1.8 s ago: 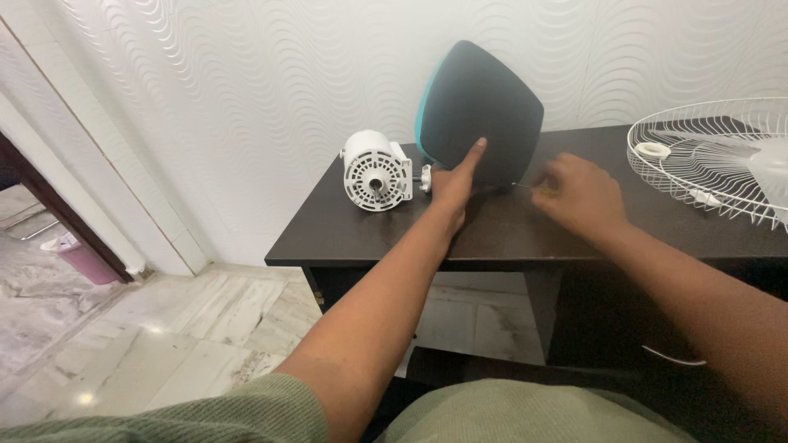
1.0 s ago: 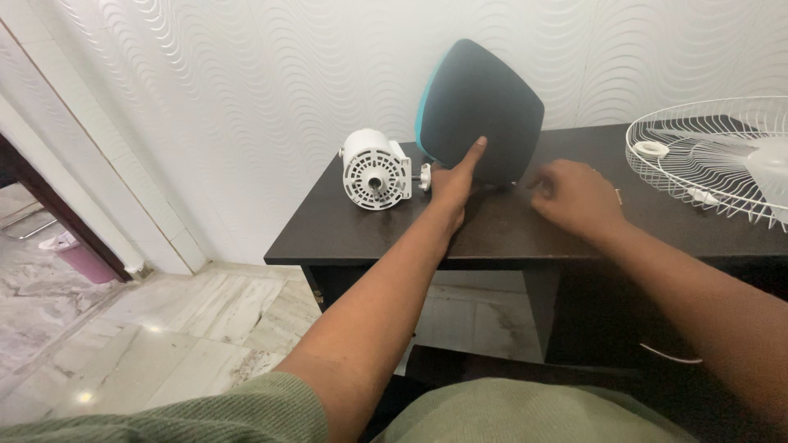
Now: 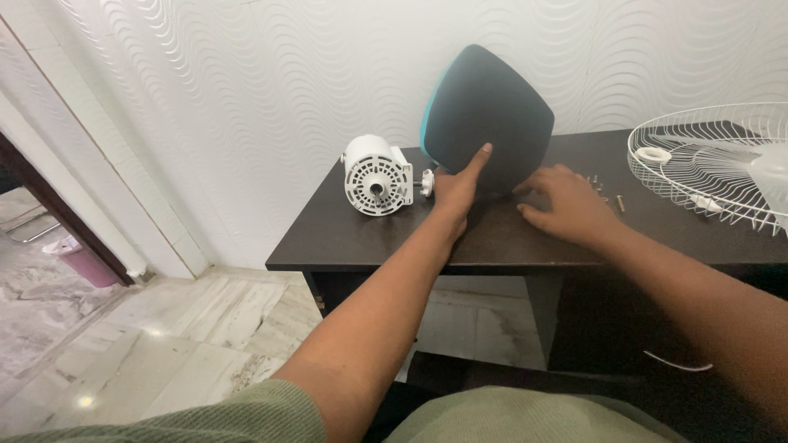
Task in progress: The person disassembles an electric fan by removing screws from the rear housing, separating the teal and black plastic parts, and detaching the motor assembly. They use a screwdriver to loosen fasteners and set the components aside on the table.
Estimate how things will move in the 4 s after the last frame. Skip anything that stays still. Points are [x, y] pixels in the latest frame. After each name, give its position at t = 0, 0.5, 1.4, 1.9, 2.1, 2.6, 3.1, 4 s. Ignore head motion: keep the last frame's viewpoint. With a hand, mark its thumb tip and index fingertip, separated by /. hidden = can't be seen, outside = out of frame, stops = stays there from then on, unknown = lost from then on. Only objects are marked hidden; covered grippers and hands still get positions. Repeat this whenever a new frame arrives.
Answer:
small metal screw: hidden hidden hidden hidden hidden [565, 160] [593, 153] hidden
right hand: [524, 211]/[521, 193] [524, 209]/[522, 194] [525, 203]/[533, 195] [522, 198]/[532, 193] [525, 200]/[532, 193] [566, 163]/[568, 145] [598, 158]/[604, 153] [593, 144]/[578, 132]

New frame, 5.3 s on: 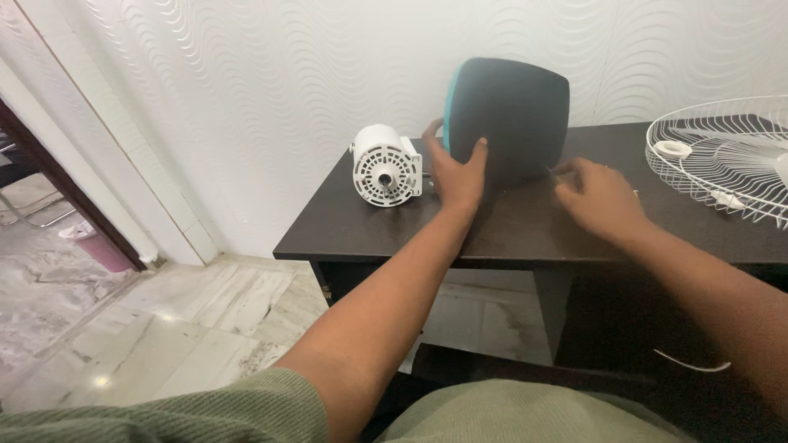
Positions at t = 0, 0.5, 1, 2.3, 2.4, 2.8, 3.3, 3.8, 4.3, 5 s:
teal fan base: [449, 108] [462, 111] [463, 118] hidden hidden [506, 40] [533, 104] [539, 126] [542, 128] [529, 138]
black plastic cover plate: [508, 121] [521, 128] [524, 130] [520, 119] [521, 115] [525, 101] [533, 137] hidden hidden [515, 190]
yellow screwdriver: [563, 181] [556, 186] [558, 186] [601, 107] [608, 97] [607, 52] [598, 104] [597, 158] [595, 157] [559, 178]
left hand: [482, 142]/[442, 121] [452, 130]/[467, 135] [476, 120]/[455, 136] [473, 134]/[469, 137] [484, 137]/[464, 137] [492, 149]/[454, 139] [528, 148]/[492, 125] [521, 145]/[508, 136] [519, 117]/[496, 143] [534, 85]/[517, 109]
right hand: [560, 189]/[562, 172] [553, 189]/[558, 172] [551, 193]/[555, 176] [574, 127]/[599, 111] [578, 118]/[605, 98] [577, 85]/[593, 37] [592, 119]/[586, 85] [587, 158]/[586, 122] [589, 164]/[587, 121] [553, 185]/[561, 163]

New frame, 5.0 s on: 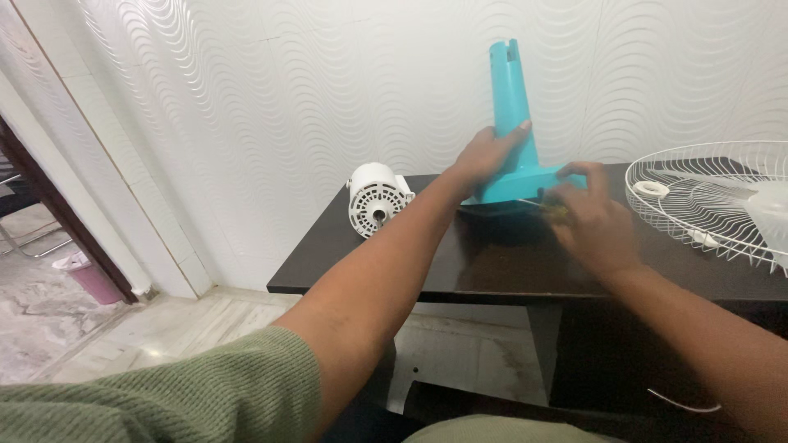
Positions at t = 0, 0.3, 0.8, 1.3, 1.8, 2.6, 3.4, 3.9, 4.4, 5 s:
teal fan base: [522, 172] [515, 167] [477, 133] [494, 143] [502, 158] [511, 162] [505, 153] [512, 160] stops
yellow screwdriver: [552, 210] [544, 227] [532, 251] [552, 228] [572, 203] [579, 198] [580, 191] [536, 200] [529, 207] [532, 211]
left hand: [527, 125]/[511, 146] [513, 119]/[502, 140] [451, 95]/[458, 111] [439, 104]/[467, 123] [468, 102]/[498, 115] [439, 107]/[491, 119] [498, 201]/[492, 185] [502, 207]/[489, 182] stops
right hand: [545, 217]/[552, 197] [531, 231]/[543, 215] [513, 268]/[540, 249] [555, 188]/[564, 188] [542, 201]/[565, 179] [559, 202]/[570, 196] [573, 192]/[593, 172] [541, 208]/[538, 192] [533, 220]/[528, 203] [525, 220]/[522, 202]

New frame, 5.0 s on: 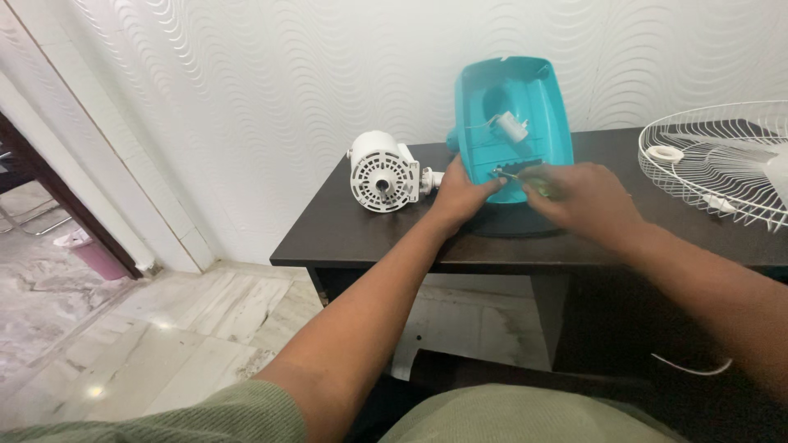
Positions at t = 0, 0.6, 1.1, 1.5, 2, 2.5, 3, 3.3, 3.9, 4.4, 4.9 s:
left hand: [503, 181]/[491, 157] [499, 182]/[490, 158] [501, 177]/[489, 153] [502, 179]/[490, 157] [503, 181]/[491, 156] [502, 181]/[490, 156] [488, 168]/[489, 156] stops
right hand: [524, 193]/[521, 175] [504, 176]/[518, 173] [505, 179]/[512, 170] [519, 185]/[522, 172] [523, 185]/[531, 179] [521, 182]/[528, 174] [518, 186]/[524, 170] [524, 185]/[525, 173] [522, 186]/[525, 173] [522, 181]/[525, 168] [525, 171]/[534, 170]

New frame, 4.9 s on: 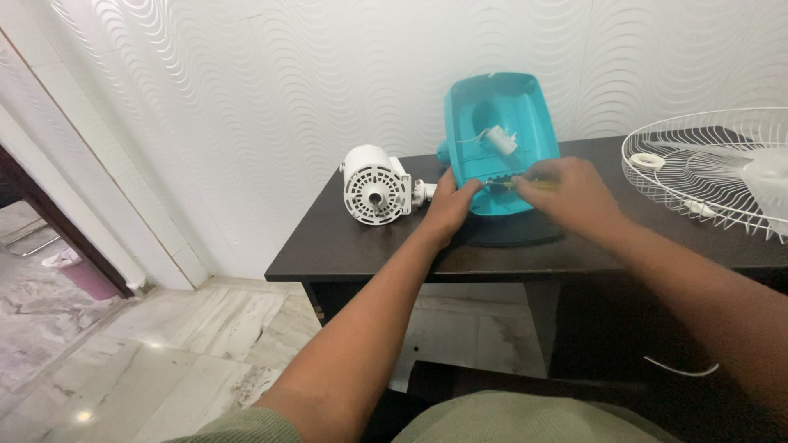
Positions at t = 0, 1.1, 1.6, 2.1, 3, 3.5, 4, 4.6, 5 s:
yellow screwdriver: [529, 185] [515, 173] [521, 165] [523, 164] [521, 169] [522, 174] stops
left hand: [481, 180]/[482, 168] [479, 180]/[482, 167] [480, 179]/[483, 166] [481, 178]/[482, 167] [480, 180]/[484, 167] [480, 180]/[481, 168] [480, 181]/[481, 169] [480, 181]/[481, 164] [485, 192]/[478, 149]
right hand: [515, 185]/[524, 183] [503, 185]/[506, 168] [507, 176]/[527, 168] [513, 176]/[524, 167] [511, 180]/[519, 171] [509, 182]/[507, 170] [515, 186]/[507, 173] stops

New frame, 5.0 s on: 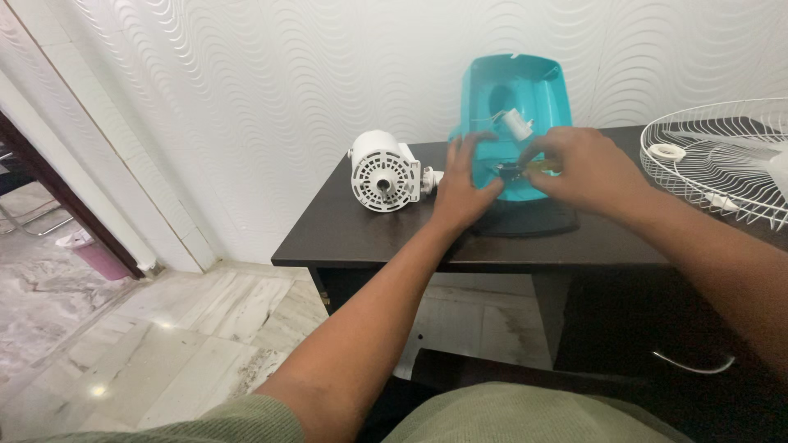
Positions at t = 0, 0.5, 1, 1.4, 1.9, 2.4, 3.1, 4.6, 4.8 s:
yellow screwdriver: [538, 166] [538, 167] [549, 183] [542, 185] [563, 179] [568, 177] [552, 196] [583, 181] [603, 167]
small metal screw: hidden hidden hidden hidden hidden hidden hidden [537, 197] [555, 178]
left hand: [498, 181]/[492, 135] [500, 176]/[497, 161] [501, 173]/[496, 165] [500, 176]/[491, 168] [493, 168]/[494, 158] [507, 173]/[522, 157] [525, 193]/[539, 135] [533, 202]/[523, 123] [506, 173]/[495, 116]
right hand: [530, 178]/[526, 165] [528, 177]/[525, 166] [536, 187]/[533, 171] [542, 192]/[542, 177] [555, 185]/[558, 175] [551, 181]/[554, 178] [535, 199]/[535, 187] [542, 197]/[545, 196] [561, 180]/[565, 178]

